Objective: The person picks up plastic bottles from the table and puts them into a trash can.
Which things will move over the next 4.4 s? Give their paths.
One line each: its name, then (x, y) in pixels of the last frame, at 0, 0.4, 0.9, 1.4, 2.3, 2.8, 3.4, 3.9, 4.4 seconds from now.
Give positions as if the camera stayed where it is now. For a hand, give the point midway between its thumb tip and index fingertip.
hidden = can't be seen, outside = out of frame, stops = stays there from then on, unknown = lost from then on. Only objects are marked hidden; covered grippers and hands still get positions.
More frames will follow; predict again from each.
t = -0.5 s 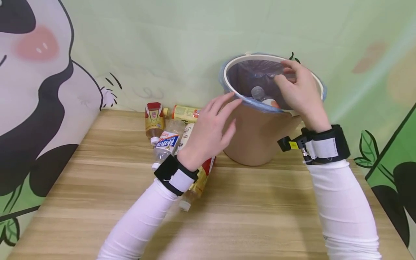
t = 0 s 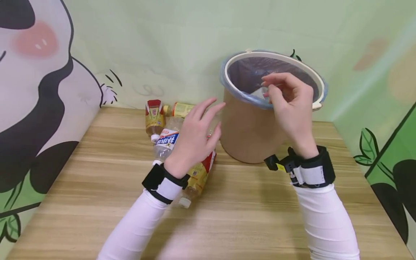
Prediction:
clear bottle with blue and white label: (166, 142) (166, 142) (166, 142) (166, 142) (175, 133) (178, 132) (177, 132) (175, 130) (176, 126)
left hand: (219, 115) (203, 124) (190, 135) (181, 136) (178, 127) (179, 129) (179, 128) (177, 124) (178, 118)
right hand: (262, 86) (240, 114) (225, 136) (224, 140) (217, 139) (219, 139) stops

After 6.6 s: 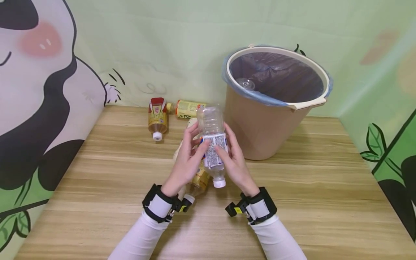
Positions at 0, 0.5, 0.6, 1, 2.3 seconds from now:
clear bottle with blue and white label: (213, 146) (213, 145) (213, 146) (213, 145) (263, 46)
left hand: (202, 132) (202, 131) (200, 131) (198, 130) (225, 100)
right hand: (216, 134) (216, 134) (216, 134) (215, 133) (263, 31)

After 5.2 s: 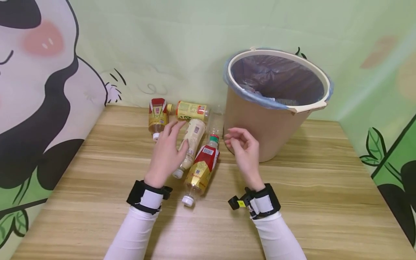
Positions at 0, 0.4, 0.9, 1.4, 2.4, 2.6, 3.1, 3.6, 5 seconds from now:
red and gold labeled bottle: (201, 173) (201, 173) (201, 173) (202, 169) (208, 178) (210, 176) (203, 149) (209, 145) (222, 148)
left hand: (186, 131) (191, 139) (206, 157) (209, 165) (215, 175) (216, 171) (207, 140) (204, 135) (202, 138)
right hand: (227, 134) (225, 140) (229, 145) (231, 144) (234, 143) (234, 143) (231, 139) (224, 138) (220, 138)

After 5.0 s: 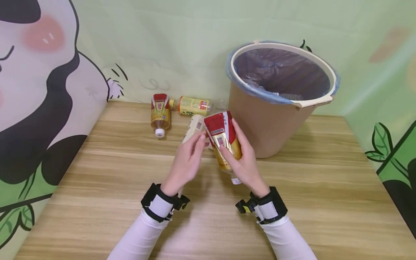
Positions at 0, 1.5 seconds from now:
red and gold labeled bottle: (225, 144) (287, 38)
left hand: (204, 134) (244, 96)
right hand: (223, 134) (274, 39)

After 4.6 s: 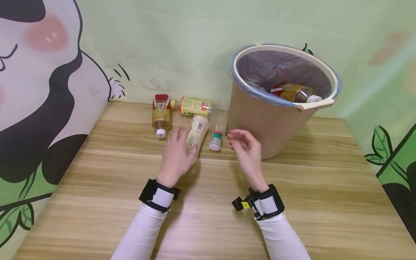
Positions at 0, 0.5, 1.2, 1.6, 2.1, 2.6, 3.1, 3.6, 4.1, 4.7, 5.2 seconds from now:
cream labeled bottle: (194, 142) (195, 141) (184, 146) (181, 146) (181, 146) (183, 143) (198, 139) (211, 140) (222, 141) (224, 143) (223, 145)
left hand: (192, 135) (195, 141) (180, 146) (183, 144) (183, 144) (184, 142) (196, 133) (206, 132) (208, 133) (204, 132) (200, 131)
right hand: (228, 136) (229, 136) (229, 137) (228, 136) (227, 137) (227, 137) (225, 138) (221, 134) (222, 131) (220, 133) (219, 134)

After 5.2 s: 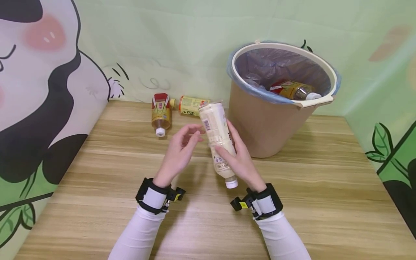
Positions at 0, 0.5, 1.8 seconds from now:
cream labeled bottle: (219, 144) (221, 136) (291, 41)
left hand: (199, 130) (199, 126) (252, 101)
right hand: (218, 132) (221, 128) (281, 44)

